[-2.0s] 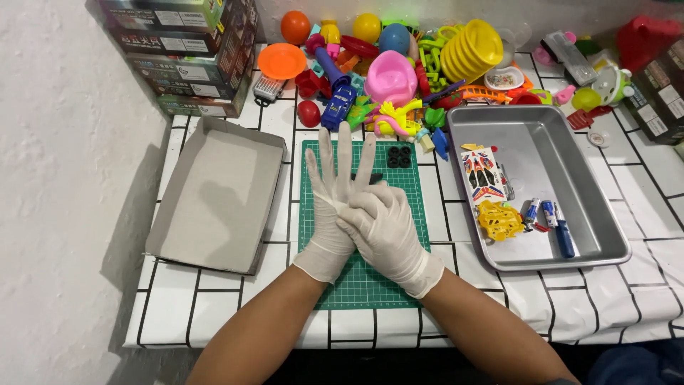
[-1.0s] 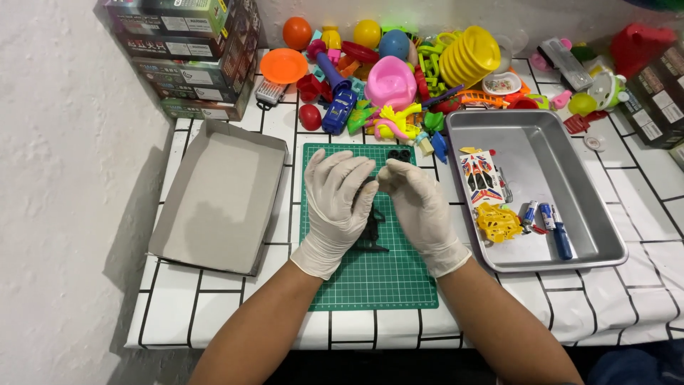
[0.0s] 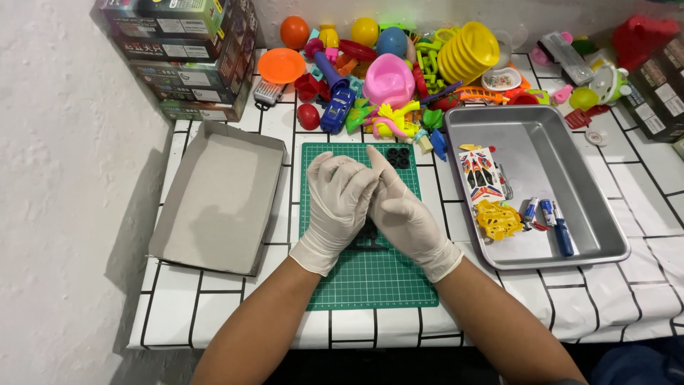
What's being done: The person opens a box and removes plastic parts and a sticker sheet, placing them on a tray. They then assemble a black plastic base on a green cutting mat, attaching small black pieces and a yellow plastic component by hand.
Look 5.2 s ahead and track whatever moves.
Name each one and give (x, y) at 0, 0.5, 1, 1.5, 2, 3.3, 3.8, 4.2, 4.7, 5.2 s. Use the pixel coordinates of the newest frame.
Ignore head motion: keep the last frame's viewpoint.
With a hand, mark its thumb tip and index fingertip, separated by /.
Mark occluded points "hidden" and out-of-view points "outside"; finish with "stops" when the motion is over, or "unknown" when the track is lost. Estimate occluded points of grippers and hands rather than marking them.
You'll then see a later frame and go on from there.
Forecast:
left hand: (374, 170)/(373, 168) (386, 181)/(382, 178) (390, 181)/(381, 172) (379, 173)/(377, 168) (389, 183)/(382, 183) (398, 188)/(393, 193) (402, 192)/(398, 185) (378, 184)/(353, 152) (387, 182)/(377, 173) (316, 158)/(355, 157)
right hand: (378, 209)/(366, 149) (387, 199)/(368, 153) (450, 167)/(385, 138) (449, 176)/(378, 141) (439, 172)/(384, 136) (470, 172)/(408, 128) (480, 167)/(413, 126) (464, 172)/(385, 149) (448, 169)/(372, 184) (421, 163)/(415, 166)

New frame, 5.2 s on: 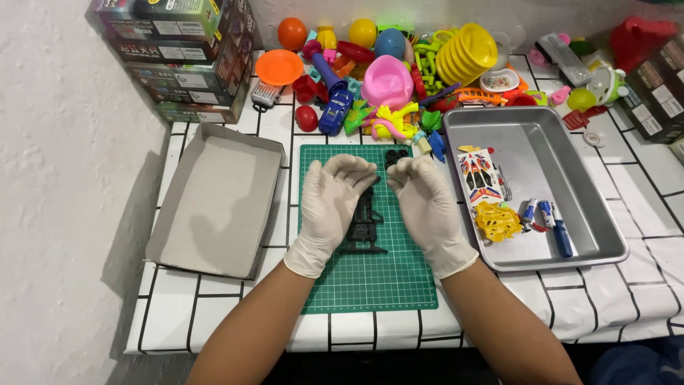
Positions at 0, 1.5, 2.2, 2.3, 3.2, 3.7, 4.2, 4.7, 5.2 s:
left hand: (316, 161)/(355, 160) (361, 198)/(370, 143) (358, 204)/(371, 143) (358, 205)/(370, 143) (334, 192)/(355, 140) (335, 189)/(357, 138) (339, 198)/(360, 137) (319, 165)/(334, 137) (390, 193)/(384, 189)
right hand: (421, 166)/(415, 169) (363, 190)/(364, 193) (362, 193)/(365, 195) (358, 199)/(362, 200) (354, 198)/(354, 200) (352, 198)/(355, 190) (350, 206)/(350, 206) (401, 166)/(372, 169) (477, 155)/(397, 129)

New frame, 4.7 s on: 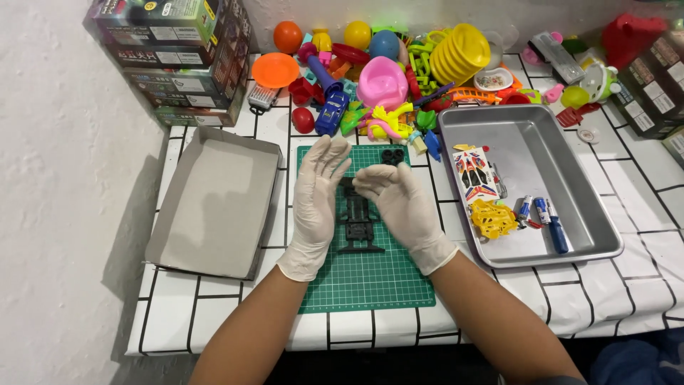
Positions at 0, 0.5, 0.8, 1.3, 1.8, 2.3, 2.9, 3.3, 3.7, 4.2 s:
colorful sticker sheet: (474, 175) (474, 175) (474, 175) (474, 175) (474, 175) (477, 176) (528, 144) (520, 161) stops
left hand: (314, 165)/(329, 138) (385, 191)/(379, 188) (390, 193)/(385, 195) (396, 202)/(393, 202) (352, 174)/(341, 180) (321, 163)/(318, 188) (368, 204)/(364, 170) (360, 211)/(366, 181) (355, 213)/(361, 181) (351, 214)/(354, 176)
right hand: (395, 165)/(367, 168) (469, 152)/(391, 128) (467, 155)/(388, 131) (465, 157)/(387, 131) (487, 128)/(493, 152) (484, 184)/(494, 191) (546, 152)/(546, 155) (538, 169)/(539, 174) (513, 153)/(517, 146) (367, 263)/(369, 209)

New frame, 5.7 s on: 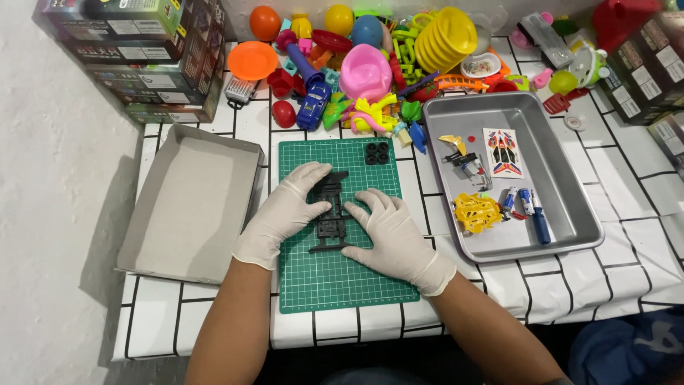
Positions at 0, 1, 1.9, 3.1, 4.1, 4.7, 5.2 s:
left hand: (328, 210)/(331, 168) (343, 182)/(341, 164) (351, 183)/(351, 171) (344, 181)/(345, 171) stops
right hand: (343, 254)/(347, 206) (492, 156)/(491, 149) (492, 189)/(490, 188) (494, 190)/(495, 186) (363, 260)/(359, 256) stops

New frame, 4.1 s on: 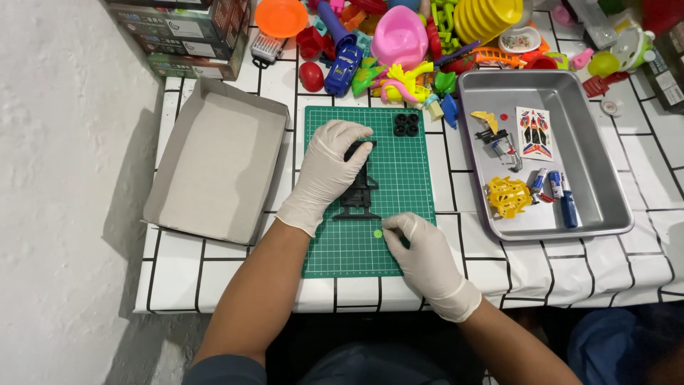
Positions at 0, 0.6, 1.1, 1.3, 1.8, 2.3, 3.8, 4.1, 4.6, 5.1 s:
pair of thin metal axles: hidden hidden hidden hidden hidden hidden (376, 204) (350, 215) (339, 230) (328, 229)
left hand: (372, 145)/(373, 135) (373, 145)/(375, 136) (373, 146)/(374, 137) (373, 148)/(374, 139) (379, 151)/(379, 141) (377, 149)/(380, 140) (380, 197)/(379, 184) (351, 217)/(350, 203) (338, 233)/(342, 228) (312, 209)/(310, 205)
right hand: (385, 232)/(382, 228) (386, 233)/(382, 232) (384, 233)/(383, 232) (413, 218)/(411, 211) (520, 143)/(519, 145) (515, 146)/(522, 146) (378, 208)/(381, 204) (348, 222)/(350, 217) (341, 233)/(341, 224) (379, 209)/(380, 186)

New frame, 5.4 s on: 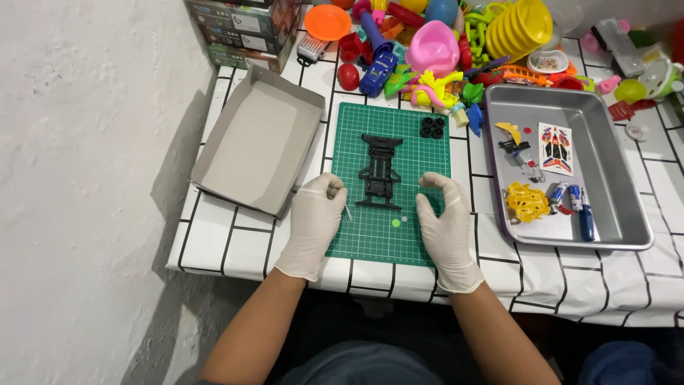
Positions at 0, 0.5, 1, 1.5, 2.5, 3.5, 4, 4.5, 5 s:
yellow plastic car body: (527, 202) (527, 202) (527, 202) (523, 192) (433, 178) stops
left hand: (345, 191)/(345, 189) (348, 194)/(346, 189) (351, 185)/(350, 179) (408, 190)/(412, 184) (427, 180)/(419, 161) (389, 199)/(381, 169) (388, 198)/(381, 169) (389, 200)/(380, 168) (398, 173)/(389, 147)
right hand: (420, 196)/(424, 175) (422, 198)/(422, 182) (488, 213)/(511, 190) (517, 215)/(528, 209) (432, 216)/(442, 177) (429, 212)/(437, 188) (427, 214)/(434, 189) (427, 214)/(435, 189) (513, 157)/(518, 145)

